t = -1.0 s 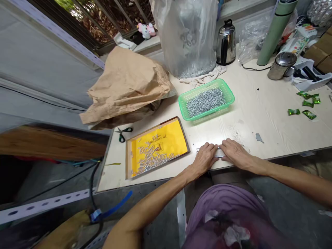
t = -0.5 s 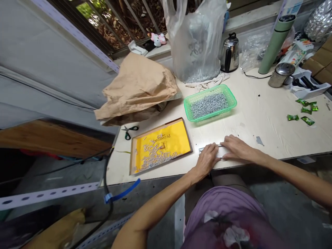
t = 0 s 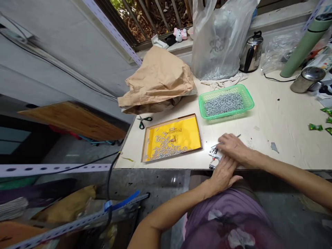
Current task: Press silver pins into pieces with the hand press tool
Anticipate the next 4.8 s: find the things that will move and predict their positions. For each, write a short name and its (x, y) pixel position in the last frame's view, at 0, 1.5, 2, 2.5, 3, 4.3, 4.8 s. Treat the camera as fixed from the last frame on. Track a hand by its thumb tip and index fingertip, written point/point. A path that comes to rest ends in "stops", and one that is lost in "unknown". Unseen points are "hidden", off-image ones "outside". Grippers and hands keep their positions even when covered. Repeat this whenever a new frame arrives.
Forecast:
silver hand press pliers: (218, 155) (218, 157) (220, 155) (221, 155) (221, 156) (231, 156) (221, 154)
small silver pin: hidden hidden (207, 155) (213, 162) (213, 161) hidden hidden
left hand: (243, 178)/(241, 161) (182, 146)/(181, 148) (206, 155)/(205, 157) (213, 161)/(212, 165) (213, 162)/(212, 165) (230, 159)/(228, 156) (235, 170)/(239, 159)
right hand: (220, 148)/(219, 150) (224, 134)/(219, 134) (235, 160)/(231, 158) (239, 161)/(233, 164) (233, 161)/(228, 140) (236, 156)/(235, 158) (239, 151)/(237, 147)

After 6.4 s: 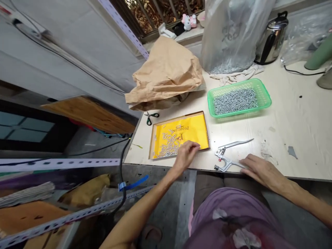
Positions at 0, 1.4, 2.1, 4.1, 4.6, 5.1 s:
small silver pin: (200, 147) (219, 162) (219, 163) hidden hidden hidden
left hand: (197, 146)/(198, 147) (221, 163)/(217, 165) (223, 164)/(216, 167) (241, 160)/(234, 157) (235, 155)/(234, 150) (237, 158)/(233, 153)
right hand: (243, 167)/(239, 166) (244, 168)/(241, 169) (240, 167)/(237, 142) unknown

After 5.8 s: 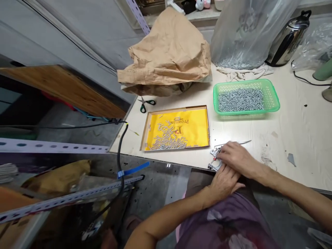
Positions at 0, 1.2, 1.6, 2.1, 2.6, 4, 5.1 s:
silver hand press pliers: (220, 158) (224, 152) (225, 149) (219, 144) (226, 154) (227, 157) (234, 154)
small silver pin: hidden hidden hidden (193, 145) (216, 159) (217, 162) hidden
left hand: (244, 187)/(242, 170) (181, 138)/(184, 140) (183, 136)/(182, 142) (197, 147)/(198, 147) (217, 158)/(214, 161) (216, 164)/(216, 167) (233, 161)/(236, 144)
right hand: (222, 158)/(220, 157) (240, 147)/(236, 143) (237, 160)/(232, 158) (234, 147)/(229, 150) (244, 161)/(235, 160) (233, 164)/(229, 139) (238, 160)/(233, 143)

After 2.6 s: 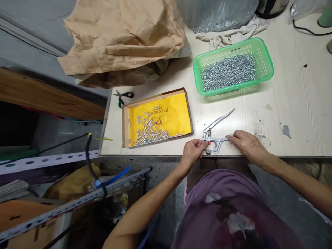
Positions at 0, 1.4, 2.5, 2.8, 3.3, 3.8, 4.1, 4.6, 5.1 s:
silver hand press pliers: (218, 137) (220, 140) (226, 136) (226, 135) (226, 138) (216, 140) (218, 140) (214, 136) (216, 138)
left hand: (209, 142)/(207, 146) (209, 149)/(210, 152) (227, 143)/(227, 125) (228, 141)/(227, 129) (229, 140)/(226, 130) (161, 104)/(164, 106) (158, 106)/(160, 110) (157, 106)/(158, 109) (186, 140)/(187, 138)
right hand: (237, 141)/(228, 141) (227, 145)/(220, 120) (232, 141)/(225, 124) (232, 136)/(228, 129) (231, 137)/(227, 128) (230, 143)/(225, 131) (231, 142)/(224, 134) (212, 149)/(208, 149) (206, 145)/(208, 148)

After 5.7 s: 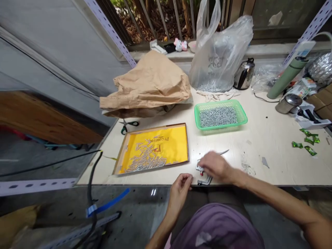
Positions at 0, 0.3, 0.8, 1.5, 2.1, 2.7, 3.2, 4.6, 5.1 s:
silver hand press pliers: (210, 174) (210, 174) (213, 167) (216, 164) (215, 167) (215, 166) (217, 167) (216, 164) (209, 170)
small silver pin: (191, 177) (201, 173) (201, 175) (204, 174) (204, 176) (205, 176) (205, 176) hidden hidden
left hand: (194, 174)/(192, 176) (202, 172)/(199, 175) (204, 173)/(199, 178) (206, 172)/(204, 178) (208, 175)/(205, 180) (208, 176)/(204, 181) (207, 175)/(205, 179) (224, 173)/(226, 162) (239, 193)/(234, 173)
right hand: (204, 163)/(199, 165) (225, 118)/(221, 111) (225, 170)/(220, 169) (229, 166)/(225, 170) (220, 155)/(218, 156) (217, 160)/(216, 149) (222, 171)/(218, 151) (227, 169)/(223, 155) (211, 160)/(208, 162)

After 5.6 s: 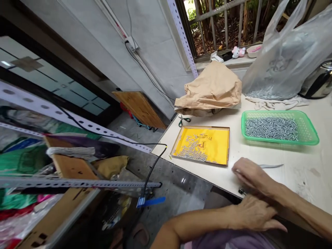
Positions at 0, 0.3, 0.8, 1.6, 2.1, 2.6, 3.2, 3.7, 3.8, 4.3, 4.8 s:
silver hand press pliers: (253, 184) (255, 183) (258, 182) (258, 182) (258, 182) (256, 184) (257, 185) (256, 185) (256, 185) (265, 188) (268, 190)
right hand: (239, 168)/(236, 173) (279, 123)/(273, 120) (273, 193)/(266, 193) (276, 200)/(267, 196) (275, 199)/(268, 199) (275, 200)/(266, 199) (265, 197)/(263, 179) (264, 193)/(264, 171) (265, 194)/(266, 177) (271, 200)/(269, 180) (272, 193)/(271, 188)

